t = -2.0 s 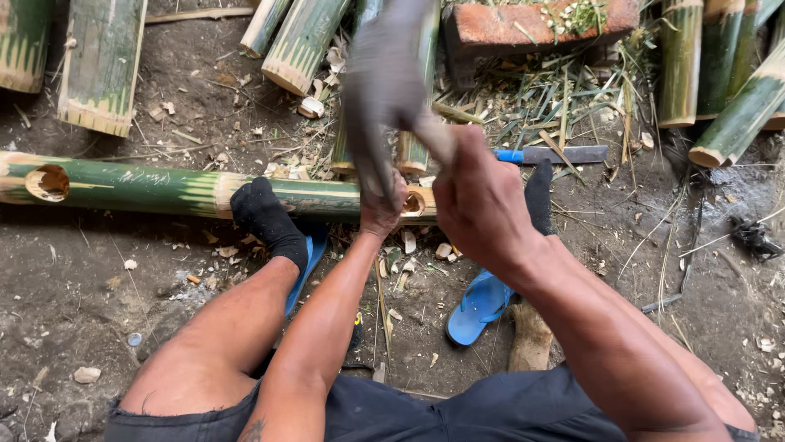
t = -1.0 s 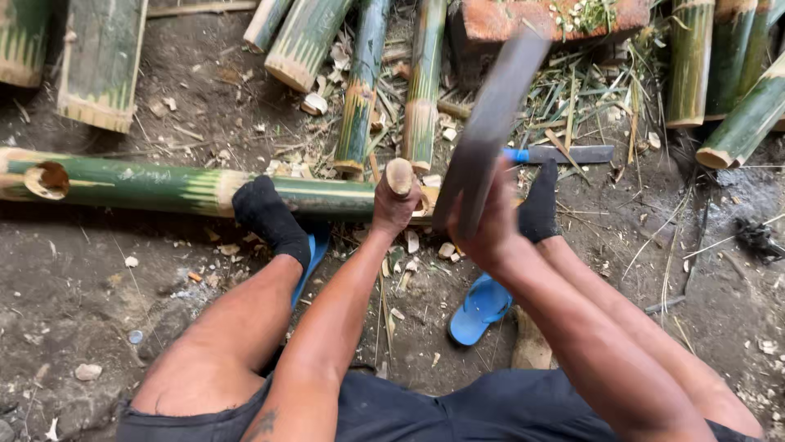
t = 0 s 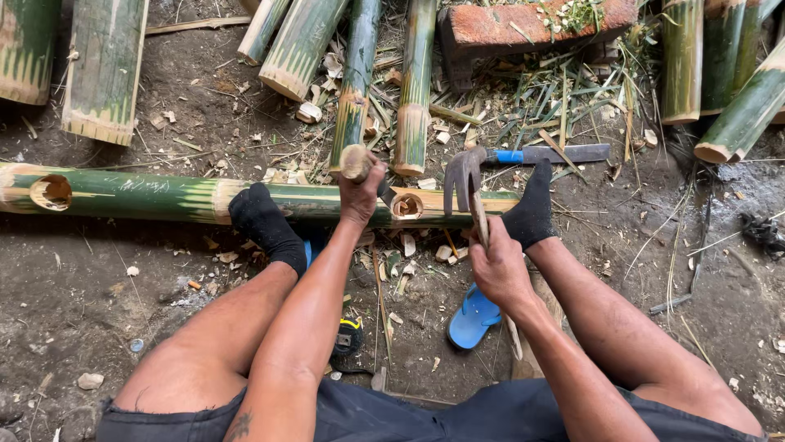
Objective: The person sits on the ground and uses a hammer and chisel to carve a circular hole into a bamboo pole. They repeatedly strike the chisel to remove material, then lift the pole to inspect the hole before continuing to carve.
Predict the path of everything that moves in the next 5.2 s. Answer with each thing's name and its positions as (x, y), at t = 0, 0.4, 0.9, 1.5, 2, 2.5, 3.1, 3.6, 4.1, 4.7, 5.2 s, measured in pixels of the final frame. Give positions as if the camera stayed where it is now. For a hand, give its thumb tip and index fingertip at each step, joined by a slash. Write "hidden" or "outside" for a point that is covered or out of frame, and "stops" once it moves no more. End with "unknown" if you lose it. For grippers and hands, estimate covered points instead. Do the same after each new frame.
claw hammer with wooden handle: (476, 206) (410, 179) (375, 168) (418, 131) (390, 181) (390, 173) (398, 136) (411, 138) (419, 184) (501, 205) (483, 216)
chisel with wooden handle: (362, 172) (361, 171) (360, 170) (360, 169) (372, 195) (377, 188) (386, 187) (395, 187) (414, 184) (444, 180) (365, 173)
left hand: (381, 164)/(377, 159) (399, 187)/(399, 178) (379, 182)/(377, 167) (386, 163)/(385, 157) (394, 192)/(395, 179) (399, 191)/(394, 176) (403, 191)/(397, 191) (403, 198)/(402, 180) (413, 196)/(406, 185) (466, 198)/(459, 172) (383, 167)/(378, 162)
right hand: (477, 238)/(479, 226) (431, 199)/(436, 189) (398, 177)/(400, 166) (444, 181)/(447, 157) (419, 190)/(423, 185) (416, 188)/(421, 182) (447, 191)/(451, 180) (442, 189)/(450, 176) (441, 212)/(445, 199) (497, 241)/(501, 232) (482, 249)/(485, 240)

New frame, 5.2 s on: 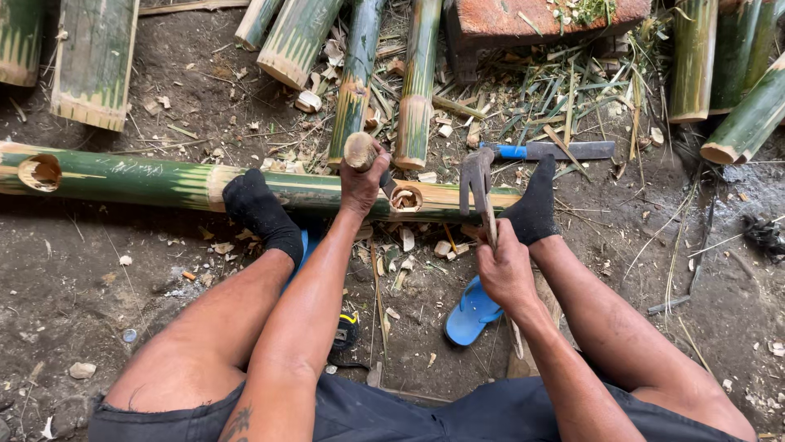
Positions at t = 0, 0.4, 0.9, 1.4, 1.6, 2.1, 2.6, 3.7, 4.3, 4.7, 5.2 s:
claw hammer with wooden handle: (486, 209) (486, 204) (511, 127) (379, 129) (401, 141) (414, 173) (418, 180) (491, 203) (501, 195) (585, 104) (584, 46)
chisel with wooden handle: (367, 161) (405, 164) (387, 173) (379, 167) hidden hidden hidden (388, 143) (380, 157) (385, 162) (392, 178)
left hand: (385, 156)/(381, 150) (420, 170)/(415, 157) (405, 173)/(401, 160) (399, 170)/(396, 154) (393, 172)/(395, 158) (410, 179)/(409, 172) (416, 194)/(413, 172) (412, 153)/(399, 130) (406, 158)/(395, 147) (408, 163)/(393, 146) (419, 175)/(401, 163)
right hand: (484, 242)/(488, 233) (483, 240)/(486, 233) (504, 178)/(517, 160) (426, 178)/(432, 160) (425, 173)/(429, 158) (443, 190)/(448, 176) (444, 192)/(442, 182) (487, 239)/(490, 232) (496, 232)/(498, 226) (546, 168)/(549, 152) (547, 140)/(560, 115)

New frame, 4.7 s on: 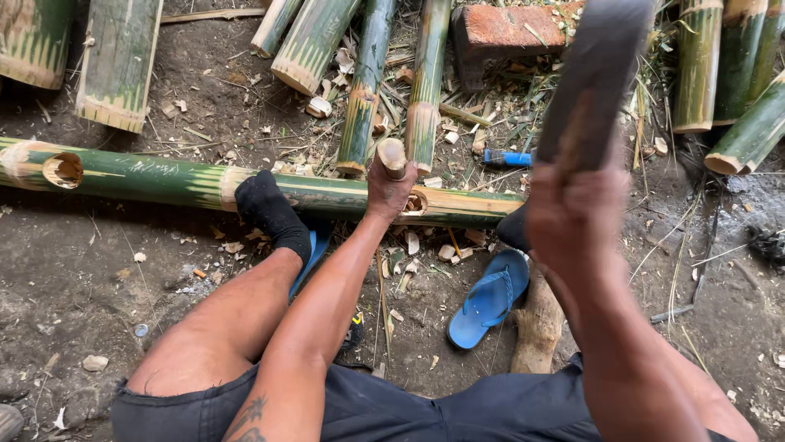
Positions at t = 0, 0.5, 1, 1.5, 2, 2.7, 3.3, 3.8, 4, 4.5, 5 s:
claw hammer with wooden handle: (589, 104) (588, 48) (520, 107) (441, 181) (469, 203) (497, 209) (535, 168) (440, 166) (566, 86) (521, 84) (457, 203)
chisel with wooden handle: (392, 163) (399, 179) (410, 179) (423, 175) (436, 172) (433, 165) (404, 170) (402, 180) (399, 189) (404, 189) (416, 167)
left hand: (415, 165)/(400, 147) (426, 177)/(409, 164) (432, 192)/(419, 171) (414, 199)/(410, 173) (451, 185)/(447, 175) (456, 177)/(442, 140) (425, 177)/(407, 152) (420, 193)/(409, 163) (421, 195)/(405, 170) (423, 203)/(408, 180) (436, 179)/(422, 156)
right hand: (550, 167)/(553, 152) (552, 140)/(564, 116) (528, 181)/(532, 171) (462, 226)/(470, 203) (475, 242)/(482, 226) (495, 241)/(498, 232) (520, 214)/(529, 206) (463, 210)/(467, 197) (520, 180)/(530, 166) (510, 193)/(520, 175) (471, 243)/(474, 227)

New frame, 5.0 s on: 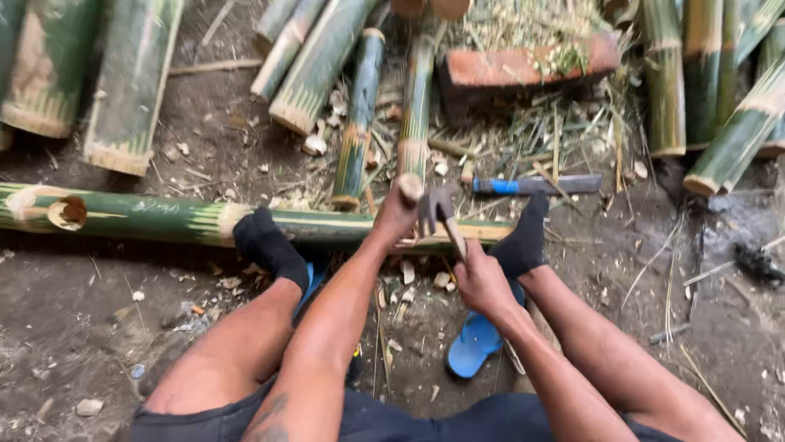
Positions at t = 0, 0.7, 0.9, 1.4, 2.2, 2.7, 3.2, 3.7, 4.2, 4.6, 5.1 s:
claw hammer with wooden handle: (449, 227) (472, 223) (473, 214) (406, 176) (420, 229) (483, 243) (487, 248) (511, 221) (460, 227) (481, 205) (523, 179)
chisel with wooden handle: (408, 194) (386, 194) (380, 197) (388, 205) (384, 217) (401, 208) (426, 188) (426, 202) (433, 222) (436, 213) (422, 220)
left hand: (429, 204)/(414, 183) (409, 192)/(384, 174) (402, 197)/(384, 181) (410, 210)/(389, 190) (413, 224)/(394, 206) (416, 214)/(407, 195) (446, 187)/(443, 177) (444, 205)/(443, 189) (452, 224)/(451, 207) (455, 234)/(457, 202) (438, 229)/(438, 217)
right hand: (464, 266)/(467, 250) (473, 258)/(474, 249) (474, 248)/(477, 240) (453, 223)/(455, 209) (443, 244)/(445, 230) (481, 267)/(482, 262) (484, 272)/(484, 269) (506, 254)/(506, 250) (479, 256)/(490, 235) (483, 248)/(496, 234) (512, 233)/(513, 225)

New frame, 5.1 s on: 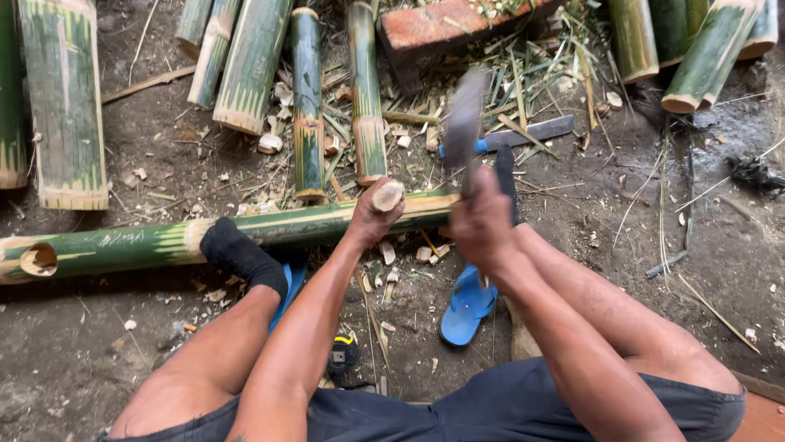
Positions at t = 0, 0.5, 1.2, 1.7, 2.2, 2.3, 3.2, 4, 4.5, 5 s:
claw hammer with wooden handle: (466, 141) (480, 175) (447, 202) (423, 200) (358, 187) (352, 179) (415, 206) (434, 189) (390, 182) (388, 200)
chisel with wooden handle: (386, 200) (380, 215) (344, 171) (334, 195) (343, 197) (346, 198) (377, 199) (373, 183) (375, 194) (375, 204)
left hand: (404, 206)/(402, 194) (398, 215)/(392, 203) (344, 151)/(333, 139) (348, 183)/(330, 180) (364, 190)/(343, 175) (368, 192)/(347, 179) (399, 201)/(387, 189) (393, 178)/(383, 167) (394, 189)/(387, 178) (395, 194)/(381, 170)
right hand: (466, 199)/(465, 190) (453, 217)/(457, 191) (449, 222)/(452, 216) (431, 227)/(433, 222) (395, 203)/(394, 191) (393, 201)/(396, 189) (436, 238)/(438, 215) (445, 222)/(447, 215) (423, 206)/(428, 196) (413, 218)/(417, 201)

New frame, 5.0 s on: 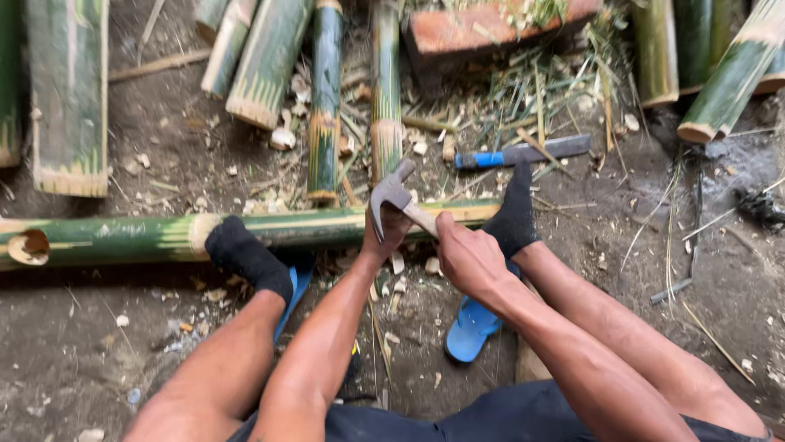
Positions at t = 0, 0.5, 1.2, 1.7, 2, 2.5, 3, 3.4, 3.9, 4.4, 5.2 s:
claw hammer with wooden handle: (415, 214) (414, 217) (459, 207) (421, 263) (437, 293) (420, 305) (420, 305) (423, 303) (475, 193) (553, 149) (446, 158)
chisel with wooden handle: (390, 212) (389, 221) (373, 188) (377, 256) (384, 230) (319, 194) (322, 201) (344, 164) (392, 172) (397, 181) (380, 201)
small round bamboo chip: hidden hidden hidden hidden hidden (373, 209) (466, 132) (488, 133) stops
left hand: (414, 205)/(402, 179) (412, 224)/(401, 214) (393, 184)/(380, 175) (395, 243)/(389, 226) (401, 226)/(390, 213) (293, 177)/(275, 177) (275, 186)/(273, 188) (369, 156)/(342, 135) (407, 182)/(399, 157) (409, 195)/(405, 172) (394, 211)/(387, 189)
right hand: (436, 233)/(442, 216) (442, 246)/(448, 229) (464, 244)/(472, 229) (438, 287)/(441, 269) (451, 310)/(452, 297) (378, 229)/(388, 220) (418, 223)/(414, 223) (426, 314)/(427, 302) (477, 228)/(483, 222) (488, 212)/(497, 187) (461, 219)/(468, 200)

